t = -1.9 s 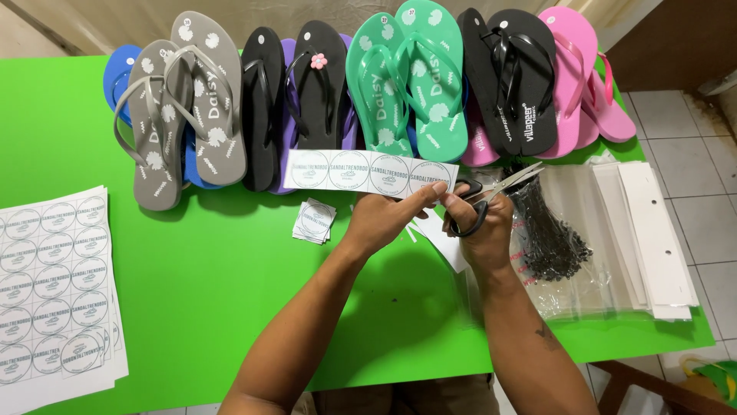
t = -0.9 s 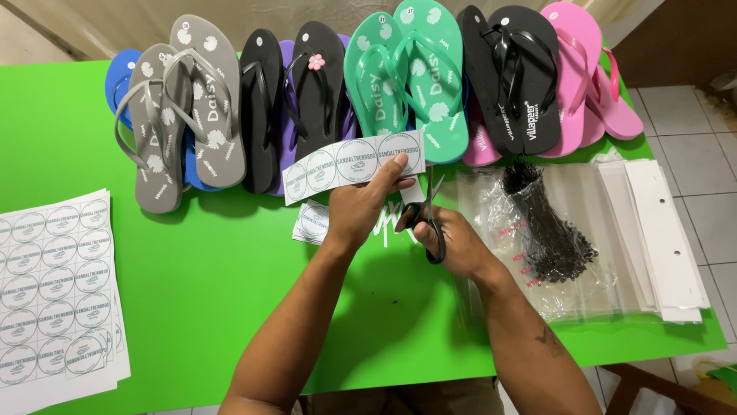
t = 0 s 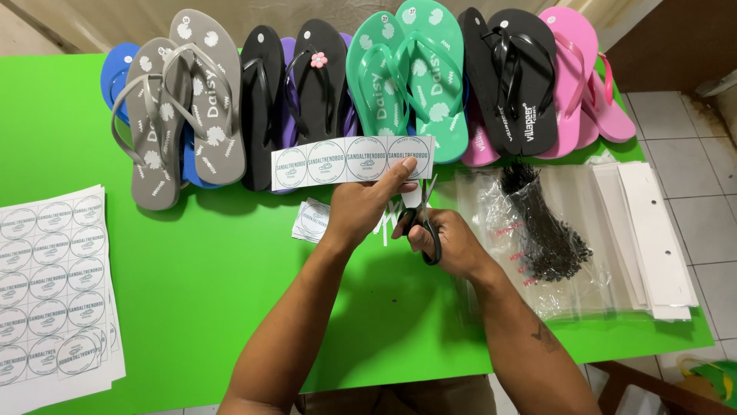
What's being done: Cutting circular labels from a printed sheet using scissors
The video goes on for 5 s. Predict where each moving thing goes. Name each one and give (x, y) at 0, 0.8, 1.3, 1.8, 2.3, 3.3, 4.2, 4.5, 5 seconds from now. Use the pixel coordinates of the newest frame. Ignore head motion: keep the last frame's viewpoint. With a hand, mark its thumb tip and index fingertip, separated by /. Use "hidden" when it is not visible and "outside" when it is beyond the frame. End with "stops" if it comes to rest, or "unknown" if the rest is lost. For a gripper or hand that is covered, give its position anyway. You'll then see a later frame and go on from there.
left hand: (416, 165)/(407, 176) (420, 169)/(419, 179) (424, 170)/(420, 177) (424, 170)/(421, 175) (426, 170)/(420, 175) (426, 168)/(420, 170) (429, 172)/(426, 176) stops
right hand: (403, 229)/(407, 244) (409, 223)/(415, 254) (412, 221)/(420, 250) stops

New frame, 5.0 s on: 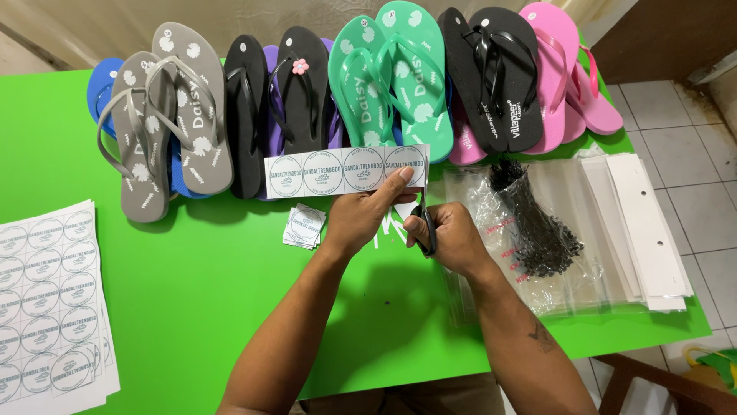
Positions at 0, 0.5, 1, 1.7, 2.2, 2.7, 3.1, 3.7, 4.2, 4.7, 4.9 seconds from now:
black-handled scissors: (424, 212) (426, 211) (425, 211) (428, 209) (430, 208) (430, 208) (443, 200) (444, 201) (387, 223) (381, 249) (383, 246)
strip of printed circular labels: (347, 172) (349, 172) (348, 172) (351, 172) (354, 174) (353, 173) (342, 171) (339, 193) (300, 198) (321, 205) (325, 208)
left hand: (412, 173)/(411, 175) (414, 173)/(412, 177) (417, 172)/(414, 174) (416, 179)/(415, 181) (420, 180)/(418, 179) (421, 180)/(420, 179) (407, 171)/(396, 173) (368, 200)/(368, 212) (332, 196)/(338, 202) (351, 204)/(357, 215) (359, 209)/(363, 214)
right hand: (398, 218)/(411, 245) (401, 216)/(414, 244) (400, 215)/(413, 243) (403, 215)/(414, 242) (406, 213)/(416, 239) (404, 214)/(416, 240) (406, 196)/(411, 213) (403, 202)/(412, 203) (365, 233)/(371, 246) (362, 266)/(384, 281) (363, 260)/(387, 277)

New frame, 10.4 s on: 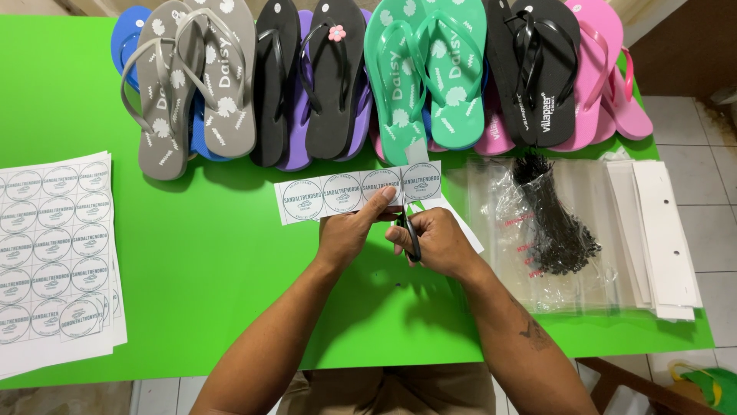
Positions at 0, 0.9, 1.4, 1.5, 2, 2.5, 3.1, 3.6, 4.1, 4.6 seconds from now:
black-handled scissors: (407, 220) (407, 220) (411, 217) (411, 218) (408, 219) (407, 219) (395, 232) (395, 228) (428, 204) (459, 188)
strip of printed circular labels: (358, 191) (359, 192) (363, 194) (363, 194) (359, 199) (342, 203) (275, 160) (267, 164) (335, 181) (367, 175)
single square-cut printed label: hidden hidden hidden hidden hidden (422, 190) (354, 170) (320, 198) hidden hidden
left hand: (394, 188)/(392, 200) (396, 190)/(395, 194) (406, 195)/(396, 188) (405, 195)/(395, 188) (404, 193)/(396, 186) (405, 195)/(396, 188) (334, 181)/(329, 182) (297, 199)/(288, 187) (384, 194)/(364, 219) (377, 184)/(367, 197)
right hand: (383, 227)/(397, 252) (383, 228)/(398, 253) (385, 225)/(399, 249) (385, 225)/(398, 250) (383, 226)/(398, 250) (381, 225)/(398, 251) (372, 248)/(394, 261) (374, 242)/(395, 257) (386, 222)/(405, 188) (419, 190)/(444, 175)

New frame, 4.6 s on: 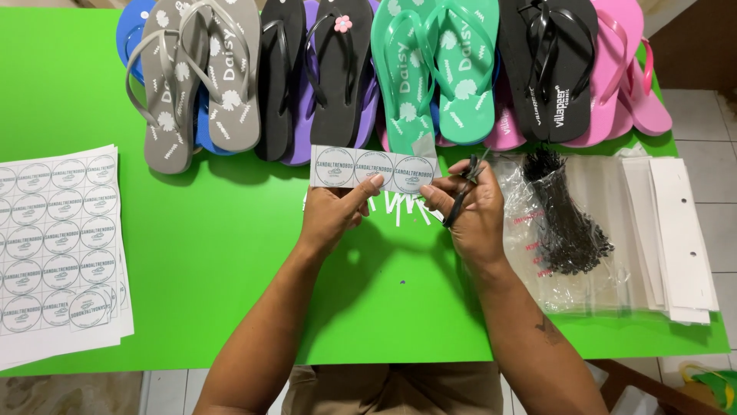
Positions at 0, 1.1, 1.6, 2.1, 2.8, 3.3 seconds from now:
black-handled scissors: (466, 184) (408, 226) (409, 224) stops
strip of printed circular labels: (373, 171) (379, 179) stops
left hand: (383, 179)/(372, 193) (395, 180)/(394, 181) stops
right hand: (425, 187)/(452, 171) (383, 231)/(407, 260) (384, 228)/(408, 261) (385, 226)/(404, 262) (386, 224)/(399, 256) (384, 226)/(399, 257)

